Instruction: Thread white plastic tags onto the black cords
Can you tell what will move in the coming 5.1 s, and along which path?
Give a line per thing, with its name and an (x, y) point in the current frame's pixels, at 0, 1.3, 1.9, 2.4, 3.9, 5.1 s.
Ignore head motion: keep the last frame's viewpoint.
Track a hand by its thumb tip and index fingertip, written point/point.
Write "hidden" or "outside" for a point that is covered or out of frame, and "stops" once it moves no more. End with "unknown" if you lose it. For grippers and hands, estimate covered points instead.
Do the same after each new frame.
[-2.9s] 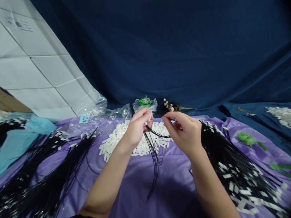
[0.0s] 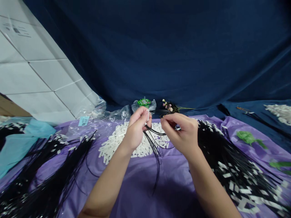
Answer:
bundle of black cords: (154, 133) (154, 137) (154, 134) (144, 126) (143, 131) (150, 134)
white plastic tag: (148, 113) (152, 115) (151, 113) (133, 108) (129, 107) (145, 111)
left hand: (150, 110)/(150, 119) (153, 115)/(150, 126) (151, 110)/(149, 120) (134, 102)/(135, 109) (130, 102)/(131, 110) (147, 109)/(146, 113)
right hand: (165, 120)/(162, 125) (159, 120)/(160, 126) (160, 120)/(161, 117) (146, 134)/(147, 137) (151, 135)/(151, 132) (162, 120)/(161, 121)

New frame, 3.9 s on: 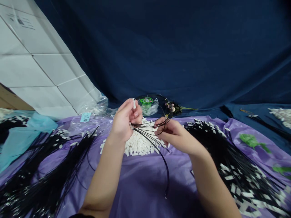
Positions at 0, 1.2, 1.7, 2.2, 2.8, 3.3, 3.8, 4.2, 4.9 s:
bundle of black cords: (148, 129) (155, 133) (155, 134) (157, 136) (158, 138) (157, 134) (149, 126) (150, 124) (152, 131)
white plastic tag: (134, 104) (150, 109) (152, 112) (156, 113) (159, 113) (153, 110) (139, 103) (142, 105) (135, 104)
left hand: (135, 99)/(136, 107) (153, 107)/(151, 112) (154, 109)/(153, 113) (159, 111)/(158, 115) (161, 111)/(161, 116) (154, 106)/(155, 110) (139, 98)/(141, 104) (143, 101)/(144, 105) (137, 101)/(137, 108)
right hand: (155, 134)/(155, 130) (168, 119)/(166, 121) (167, 120)/(165, 122) (166, 122)/(162, 123) (165, 122)/(161, 123) (169, 120)/(167, 115) (154, 132)/(151, 134) (154, 129)/(153, 131) (271, 105)/(248, 100)

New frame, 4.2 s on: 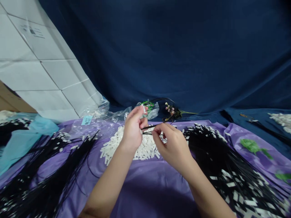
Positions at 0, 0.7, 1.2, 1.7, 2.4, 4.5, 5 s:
bundle of black cords: (151, 128) (153, 135) (160, 143) (162, 145) (164, 147) (144, 151) (141, 142)
white plastic tag: (144, 110) (138, 109) (150, 115) (158, 118) (160, 118) (129, 116) (121, 113)
left hand: (145, 106)/(145, 110) (140, 106)/(139, 113) (153, 111)/(151, 115) (160, 115)/(160, 119) (163, 118)/(163, 119) (129, 113)/(132, 118) (122, 109)/(124, 114)
right hand: (155, 133)/(154, 135) (264, 112)/(243, 107) (166, 127)/(166, 129) stops

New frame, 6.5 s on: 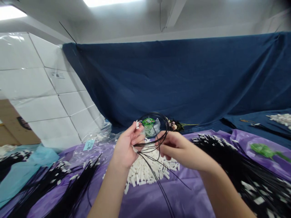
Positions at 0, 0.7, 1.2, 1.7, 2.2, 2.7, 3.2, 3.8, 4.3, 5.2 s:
bundle of black cords: (150, 147) (151, 147) (154, 151) (154, 152) (154, 154) (155, 156) (147, 146) (146, 145) (155, 146) (151, 147)
white plastic tag: (137, 125) (135, 125) (142, 127) (145, 128) (148, 129) (150, 130) (134, 125) (137, 126) stops
left hand: (138, 122)/(139, 128) (137, 120)/(138, 125) (144, 123)/(145, 128) (145, 124)/(147, 129) (151, 126)/(149, 131) (152, 127)/(153, 131) (136, 120)/(138, 125) (139, 121)/(140, 125) stops
right hand: (156, 147)/(155, 147) (237, 185)/(218, 179) (158, 135)/(154, 135) (159, 133)/(156, 135) (158, 136)/(154, 137) (159, 136)/(154, 137) (156, 153)/(155, 159) (153, 149)/(153, 153) (179, 116)/(176, 118) (160, 161)/(161, 159)

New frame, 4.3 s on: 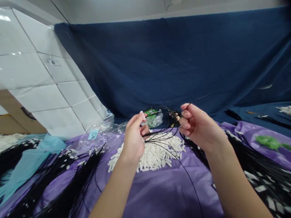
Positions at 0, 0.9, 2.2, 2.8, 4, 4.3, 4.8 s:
bundle of black cords: (159, 136) (155, 137) (159, 137) (160, 138) (161, 140) (162, 141) (165, 143)
white plastic tag: (143, 116) (142, 115) (146, 116) (149, 115) (153, 115) (154, 116) (156, 116)
left hand: (146, 112)/(146, 116) (144, 111)/(145, 116) (148, 112)/(148, 117) (150, 112)/(152, 116) (155, 114)/(157, 117) (156, 114)/(159, 119) (156, 114)/(160, 119)
right hand: (188, 104)/(183, 107) (164, 151)/(166, 149) (194, 104)/(189, 103) (167, 123)/(167, 127) stops

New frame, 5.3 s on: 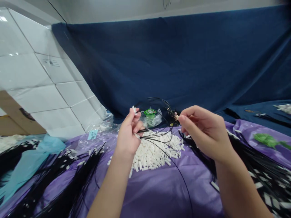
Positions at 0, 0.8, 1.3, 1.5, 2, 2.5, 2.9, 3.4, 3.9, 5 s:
bundle of black cords: (155, 134) (148, 125) (161, 139) (161, 139) (161, 140) (161, 140) (161, 141) (163, 144) (146, 125) (155, 132)
white plastic tag: (134, 110) (129, 111) (149, 116) (149, 116) (150, 116) (150, 116) (151, 117) (156, 120) (125, 111) (143, 111)
left hand: (133, 107)/(138, 111) (129, 107)/(132, 111) (150, 112)/(152, 116) (150, 112)/(153, 116) (149, 112)/(153, 116) (149, 112)/(153, 117) (152, 113)/(155, 117) (157, 115)/(159, 121) (124, 109)/(128, 112) (144, 110)/(146, 112)
right hand: (180, 119)/(180, 124) (219, 140)/(208, 142) (170, 127)/(166, 127) (172, 125)/(169, 130) (174, 125)/(172, 131) (174, 125)/(172, 130) (173, 124)/(167, 127) (164, 126)/(162, 129) (165, 128)/(157, 127) (161, 125)/(161, 127)

